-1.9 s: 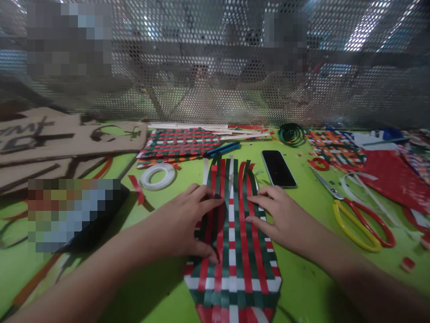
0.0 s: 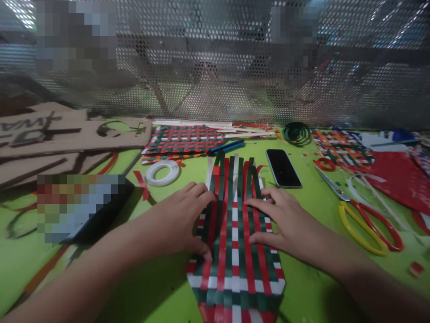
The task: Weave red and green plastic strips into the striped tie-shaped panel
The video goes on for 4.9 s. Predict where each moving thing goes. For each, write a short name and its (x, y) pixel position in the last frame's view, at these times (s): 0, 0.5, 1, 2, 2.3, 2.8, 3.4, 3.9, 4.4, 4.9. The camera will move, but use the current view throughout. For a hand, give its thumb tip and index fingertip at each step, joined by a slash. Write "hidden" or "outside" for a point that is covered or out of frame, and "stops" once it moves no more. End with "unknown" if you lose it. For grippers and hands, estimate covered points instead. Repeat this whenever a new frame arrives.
left hand: (209, 260)/(217, 204) (224, 214)/(218, 205) (230, 219)/(238, 206) (245, 233)/(253, 204) (245, 233)/(253, 203) (246, 233)/(254, 204) (245, 234)/(255, 205) (211, 187)/(203, 194) (213, 199)/(202, 203) (212, 198)/(203, 203)
right hand: (251, 237)/(246, 203) (265, 209)/(254, 191) (266, 204)/(259, 205) (269, 201)/(265, 203) (262, 204)/(265, 205) (264, 203)/(266, 203) (264, 207)/(266, 208) stops

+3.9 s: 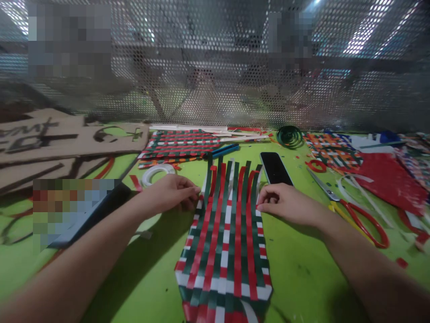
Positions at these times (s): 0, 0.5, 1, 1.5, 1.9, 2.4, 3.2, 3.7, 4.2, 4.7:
left hand: (206, 190)/(198, 197) (208, 201)/(197, 205) (207, 200)/(199, 205) (205, 196)/(199, 198) (213, 219)/(211, 198) (209, 234)/(210, 206) (208, 233)/(212, 202) (208, 233)/(211, 205) (207, 232)/(209, 209) (196, 261)/(207, 211)
right hand: (258, 208)/(260, 210) (258, 209)/(260, 210) (258, 208)/(259, 211) (259, 198)/(260, 201) (242, 227)/(238, 202) (241, 220)/(237, 206) (244, 218)/(237, 207) (245, 216)/(236, 210) (245, 217)/(236, 208) (240, 240)/(236, 216)

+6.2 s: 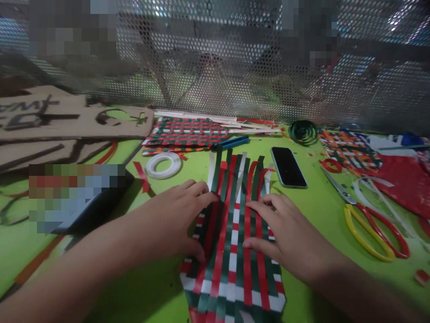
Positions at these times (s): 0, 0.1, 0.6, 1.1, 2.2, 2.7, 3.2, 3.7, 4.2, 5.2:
left hand: (202, 256)/(217, 206) (202, 255)/(217, 206) (203, 253)/(216, 209) (197, 248)/(209, 209) (233, 228)/(237, 205) (240, 238)/(236, 211) (246, 251)/(235, 213) (245, 250)/(246, 210) (244, 249)/(246, 211) (282, 262)/(247, 210)
right hand: (249, 236)/(248, 207) (249, 236)/(247, 207) (248, 236)/(247, 208) (250, 237)/(247, 212) (259, 213)/(258, 204) (257, 217)/(257, 211) (260, 219)/(257, 212) (271, 210)/(261, 210) (271, 212)/(269, 210) (261, 203)/(264, 213)

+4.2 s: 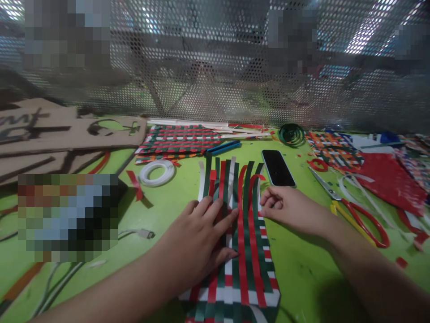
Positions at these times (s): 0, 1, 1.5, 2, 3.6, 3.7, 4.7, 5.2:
red, green and white tie-shaped woven panel: (230, 251) (231, 254) (240, 285) (291, 288) (247, 232) stops
left hand: (237, 249)/(239, 213) (272, 259)/(239, 212) (275, 233)/(270, 224) unknown
right hand: (262, 212)/(261, 210) (251, 204)/(255, 213) (265, 207)/(256, 207) (264, 217)/(252, 207) (260, 178)/(259, 164) (261, 178)/(260, 164) (257, 185)/(259, 163) (258, 197)/(249, 189)

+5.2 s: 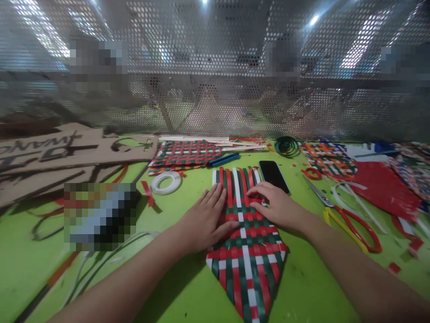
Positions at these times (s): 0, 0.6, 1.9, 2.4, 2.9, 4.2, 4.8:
left hand: (237, 223)/(229, 192) (235, 224)/(227, 199) (237, 248)/(226, 198) (237, 248)/(225, 199) (239, 249)/(225, 199) (234, 217)/(226, 191) (233, 217)/(230, 191)
right hand: (254, 203)/(246, 197) (250, 208)/(242, 203) (245, 239)/(240, 197) (256, 209)/(247, 191) (259, 210)/(242, 201) (251, 195)/(241, 184) (255, 195)/(242, 186)

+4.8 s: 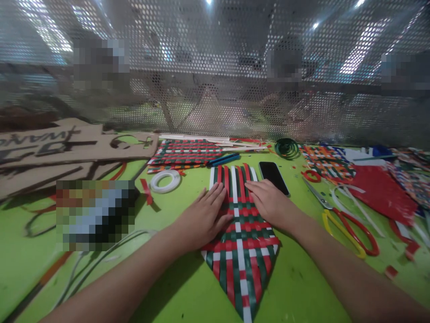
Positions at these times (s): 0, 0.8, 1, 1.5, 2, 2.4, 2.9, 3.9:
left hand: (233, 217)/(229, 191) (189, 170)/(184, 164) (194, 177)/(191, 172) (201, 181)/(198, 178) (204, 181)/(202, 180) (223, 192)/(226, 186) (225, 197)/(226, 205) (195, 185)/(189, 194)
right hand: (255, 196)/(242, 186) (308, 169)/(304, 167) (318, 177)/(316, 177) (298, 168)/(294, 164) (287, 157)/(285, 159) (281, 163)/(277, 162) (249, 195)/(253, 180) (279, 179)/(284, 189)

